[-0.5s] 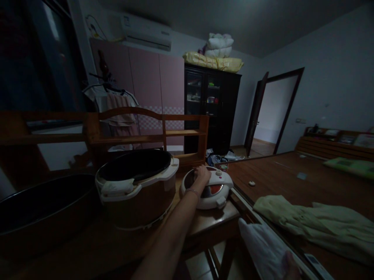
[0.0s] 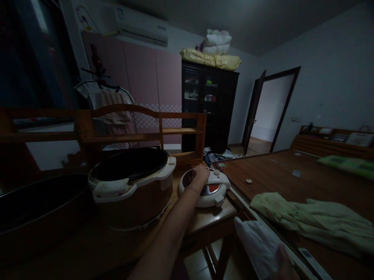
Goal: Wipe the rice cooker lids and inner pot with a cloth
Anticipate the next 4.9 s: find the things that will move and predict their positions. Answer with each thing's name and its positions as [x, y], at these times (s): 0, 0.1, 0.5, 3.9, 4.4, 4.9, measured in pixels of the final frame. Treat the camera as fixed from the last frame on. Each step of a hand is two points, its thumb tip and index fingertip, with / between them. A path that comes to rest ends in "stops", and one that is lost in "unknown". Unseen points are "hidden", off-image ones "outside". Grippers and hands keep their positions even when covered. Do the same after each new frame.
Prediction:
black inner pot: [41, 214] [41, 214] [41, 214] [30, 218] [28, 228] [56, 231]
white cloth: [258, 245] [253, 245] [216, 213] outside [91, 273] [33, 237]
left hand: [210, 169]/[205, 165] [212, 169]/[206, 165] [133, 228]/[136, 220] outside/[9, 260] outside/[10, 275] outside/[28, 274]
right hand: [271, 243]/[268, 236] [270, 242]/[266, 236] [224, 196]/[219, 198] outside/[80, 275] [92, 240]/[95, 222] [47, 251]/[20, 250]

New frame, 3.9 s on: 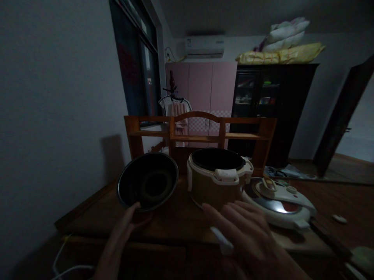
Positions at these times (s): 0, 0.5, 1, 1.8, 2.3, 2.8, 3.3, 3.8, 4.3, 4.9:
black inner pot: [148, 182] [147, 188] [157, 195] [160, 197] [153, 192] [152, 190] [152, 189] [146, 195] [149, 196] [152, 197]
white cloth: [222, 240] [197, 233] [165, 193] [158, 217] [161, 212] [156, 215] [147, 215] [137, 224] [168, 209] [169, 211]
left hand: [144, 204]/[146, 202] [149, 215]/[148, 212] [153, 221]/[153, 215] [146, 222]/[144, 219] [133, 216]/[136, 212] unknown
right hand: [224, 272]/[213, 229] [196, 209]/[192, 197] [171, 205]/[161, 198] [155, 234]/[143, 226] [157, 232]/[149, 221] [158, 229]/[146, 220] [148, 236]/[136, 216] [134, 250]/[125, 226] [159, 234]/[156, 218] [177, 221]/[163, 207]

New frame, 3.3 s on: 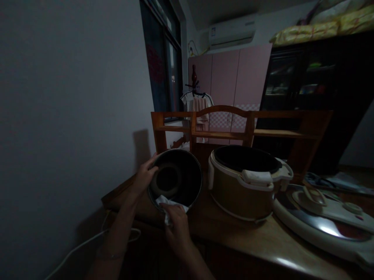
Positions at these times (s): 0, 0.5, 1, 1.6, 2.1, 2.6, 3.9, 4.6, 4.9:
black inner pot: [174, 182] [168, 187] [171, 189] [174, 190] [176, 190] [175, 189] [173, 188] [174, 189] [178, 191]
white cloth: [169, 206] [161, 213] [188, 204] [190, 206] [187, 209] [172, 207] [165, 215] [180, 210] [193, 197]
left hand: [159, 167]/[163, 154] [164, 161]/[176, 154] [171, 163]/[183, 158] [175, 167]/[189, 160] [179, 167]/[194, 162] [177, 165]/[191, 159] [176, 164]/[188, 158] [178, 165]/[190, 160] [185, 165]/[195, 162]
right hand: [170, 226]/[160, 206] [158, 236]/[151, 213] [180, 227]/[177, 210] [197, 217]/[184, 201] [191, 219]/[182, 214] [178, 209]/[176, 198] [164, 234]/[162, 210] [183, 222]/[177, 214] [194, 210]/[189, 200]

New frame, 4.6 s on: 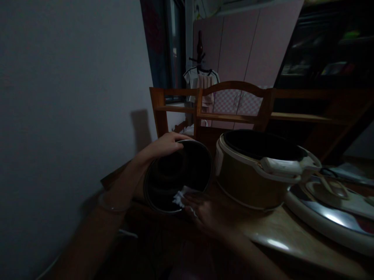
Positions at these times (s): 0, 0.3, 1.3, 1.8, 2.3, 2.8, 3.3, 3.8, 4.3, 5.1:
white cloth: [183, 197] [198, 183] [196, 188] [208, 165] [207, 170] [208, 171] [207, 176] [207, 181] [198, 189] [191, 195]
left hand: [182, 148]/[196, 143] [190, 148]/[202, 145] [188, 147]/[203, 146] [189, 148]/[202, 146] [191, 148]/[206, 147] [190, 148]/[206, 146] [191, 149]/[207, 146] [188, 148]/[201, 143] [177, 149]/[193, 144] [177, 149]/[192, 134]
right hand: [188, 209]/[180, 201] [199, 197]/[194, 186] [198, 200]/[192, 193] [203, 176]/[199, 164] [204, 184]/[199, 171] [203, 185]/[199, 173] [202, 190]/[200, 177] [200, 196]/[198, 184] [190, 207]/[190, 193] [183, 214]/[180, 199]

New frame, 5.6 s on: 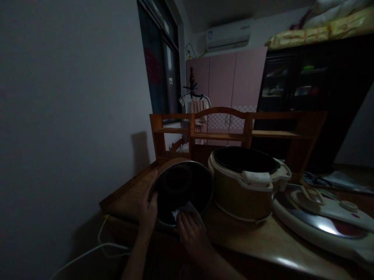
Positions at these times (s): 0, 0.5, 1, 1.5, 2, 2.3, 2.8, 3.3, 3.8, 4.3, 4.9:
black inner pot: [181, 193] [164, 196] [171, 184] [169, 186] [170, 186] [171, 186] [172, 186] [172, 187] [171, 188] [171, 188] [174, 190]
white cloth: [187, 212] [165, 222] [174, 207] [195, 182] [200, 184] [197, 191] [172, 210] [170, 219] [167, 220] [171, 221] [184, 216]
left hand: [157, 191]/[155, 173] [150, 176]/[159, 158] [163, 161]/[174, 155] [162, 162]/[174, 155] [162, 163]/[174, 156] [164, 162]/[175, 156] [167, 163]/[179, 156] [166, 164]/[179, 157] [165, 165]/[178, 158] [165, 165]/[177, 158] [172, 166]/[183, 159]
right hand: [179, 230]/[177, 217] [169, 238]/[165, 227] [180, 220]/[174, 218] [194, 192]/[186, 186] [193, 199]/[186, 192] [191, 206]/[183, 196] [174, 214]/[169, 206] [174, 223]/[163, 222] [170, 227]/[162, 215] [174, 225]/[167, 218] [188, 220]/[180, 214]

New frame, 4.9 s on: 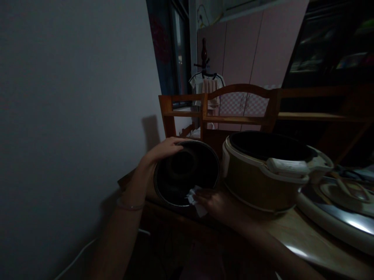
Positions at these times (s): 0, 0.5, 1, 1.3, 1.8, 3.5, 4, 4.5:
white cloth: [196, 199] [207, 185] [206, 184] [201, 192] hidden [184, 196] [183, 192] [183, 192]
left hand: [184, 149]/[196, 142] [188, 148]/[200, 142] [190, 149]/[202, 142] [190, 150]/[203, 142] [192, 150]/[205, 143] [191, 150]/[203, 142] [191, 150]/[204, 143] [189, 149]/[200, 143]
right hand: [201, 204]/[192, 197] [211, 192]/[204, 182] [208, 193]/[202, 186] [208, 200]/[204, 199] unknown

